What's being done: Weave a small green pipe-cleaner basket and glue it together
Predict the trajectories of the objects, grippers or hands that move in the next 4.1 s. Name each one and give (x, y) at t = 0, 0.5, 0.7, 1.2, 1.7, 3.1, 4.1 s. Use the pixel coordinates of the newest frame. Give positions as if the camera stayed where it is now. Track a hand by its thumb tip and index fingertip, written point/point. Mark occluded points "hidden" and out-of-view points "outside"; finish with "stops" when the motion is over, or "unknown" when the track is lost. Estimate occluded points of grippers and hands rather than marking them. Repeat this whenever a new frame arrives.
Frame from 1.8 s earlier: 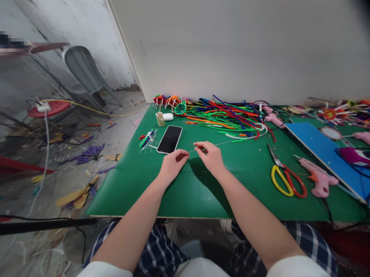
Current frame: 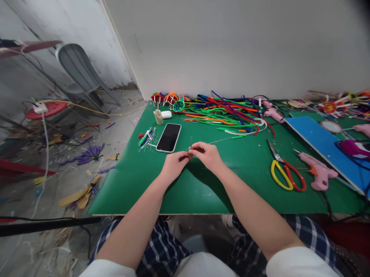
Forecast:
red and yellow scissors: (280, 162) (280, 162) (280, 162) (280, 162) (280, 162) (280, 162) (302, 188)
bunch of short clear sticks: (191, 153) (200, 155) (203, 156) (213, 152) (218, 155) (220, 168) (221, 182)
left hand: (190, 158)/(194, 158) (200, 166)/(202, 163) (206, 162)/(208, 162) (216, 156)/(218, 156) (221, 158)/(223, 157) (225, 167)/(225, 166) (229, 182)/(228, 182)
right hand: (191, 151)/(189, 150) (199, 150)/(199, 152) (202, 151)/(203, 153) (215, 150)/(212, 151) (220, 150)/(216, 151) (250, 162)/(247, 157) (295, 207)/(286, 192)

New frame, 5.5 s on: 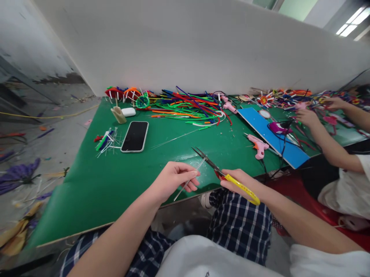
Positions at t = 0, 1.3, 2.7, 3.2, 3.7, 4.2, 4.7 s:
red and yellow scissors: (223, 175) (223, 153) hidden (219, 149) stops
bunch of short clear sticks: (190, 180) (178, 167) (135, 145) (140, 140) (155, 141) (157, 144) (157, 145)
long thin clear stick: (179, 137) (179, 137) (170, 138) (152, 83) (147, 111) (152, 121) (153, 120)
left hand: (199, 173)/(200, 177) (185, 158)/(186, 162) (138, 136)/(142, 137) (142, 133)/(145, 133) (157, 139)/(159, 138) (159, 140)/(162, 139) (160, 140)/(162, 139)
right hand: (219, 183)/(226, 186) (225, 161)/(229, 159) (180, 136)/(179, 138) (171, 119)/(171, 120) (159, 134)/(158, 135) stops

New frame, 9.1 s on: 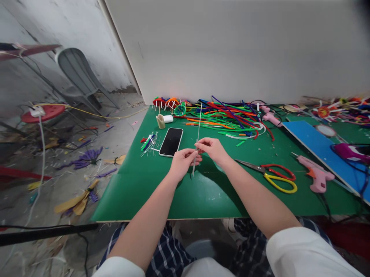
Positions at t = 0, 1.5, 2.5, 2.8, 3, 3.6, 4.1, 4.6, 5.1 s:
red and yellow scissors: (264, 171) (272, 176) (255, 201) (254, 201) (252, 200) (252, 201) (253, 203) (252, 203) (282, 157)
bunch of short clear sticks: (195, 158) (196, 155) (225, 160) (225, 160) (225, 161) (224, 163) (224, 164) (224, 164) (220, 177)
long thin clear stick: (198, 138) (198, 130) (233, 137) (233, 141) (232, 141) (232, 143) (232, 145) (231, 145) (228, 149)
left hand: (199, 153)/(200, 153) (201, 150)/(201, 150) (233, 153)/(230, 156) (235, 155)/(231, 157) (233, 157)/(230, 158) (231, 159)/(229, 160) (231, 160)/(229, 161) (230, 159)/(230, 161) (227, 173)/(224, 174)
right hand: (196, 146)/(196, 147) (272, 186)/(276, 179) (256, 217)/(254, 208) (255, 214)/(255, 209) (254, 215)/(255, 210) (254, 214)/(257, 211) (253, 216)/(257, 213) (252, 215)/(257, 212) (257, 166)/(253, 165)

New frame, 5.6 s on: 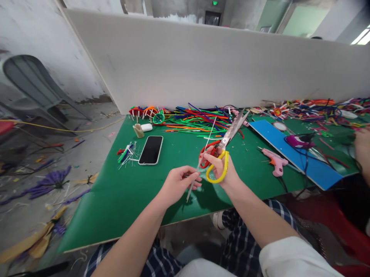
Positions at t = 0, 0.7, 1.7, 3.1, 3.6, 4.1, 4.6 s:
red and yellow scissors: (221, 148) (234, 148) (235, 166) (206, 177) (206, 177) stops
bunch of short clear sticks: (193, 182) (185, 170) (187, 169) (184, 168) stops
long thin clear stick: (204, 152) (220, 139) (220, 155) (191, 189) stops
left hand: (200, 174)/(200, 175) (189, 165)/(190, 164) (189, 167)/(190, 169) (187, 164)/(188, 164) stops
right hand: (205, 154)/(209, 151) (213, 153)/(219, 151) (215, 172)/(221, 168) (191, 189)/(197, 182) (190, 188)/(198, 182) (189, 191)/(197, 185) (188, 190)/(196, 184)

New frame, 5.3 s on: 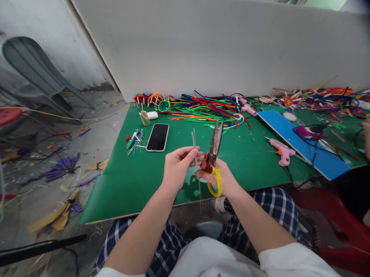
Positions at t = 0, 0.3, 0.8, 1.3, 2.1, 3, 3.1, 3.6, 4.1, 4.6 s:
red and yellow scissors: (212, 162) (211, 162) (213, 163) (214, 166) (216, 165) (246, 171) (245, 174) (250, 177) stops
bunch of short clear sticks: (194, 152) (197, 153) (196, 152) (194, 152) (193, 151) (203, 170) (206, 180) (210, 187) stops
long thin clear stick: (198, 172) (199, 173) (199, 173) (199, 172) (199, 171) (198, 186) (200, 194) (202, 202) stops
left hand: (198, 150)/(199, 148) (199, 151)/(202, 148) (199, 151)/(200, 151) (196, 149)/(198, 148) (196, 149)/(198, 147) (208, 169)/(210, 170) (212, 172)/(214, 176) (220, 178)/(221, 182) stops
right hand: (196, 175)/(203, 167) (197, 174)/(205, 168) (197, 177)/(205, 171) (198, 178)/(207, 172) (198, 178)/(207, 171) (238, 188)/(240, 174) (239, 194)/(241, 178) (250, 189)/(246, 188) (249, 185)/(241, 189) (254, 189)/(246, 190)

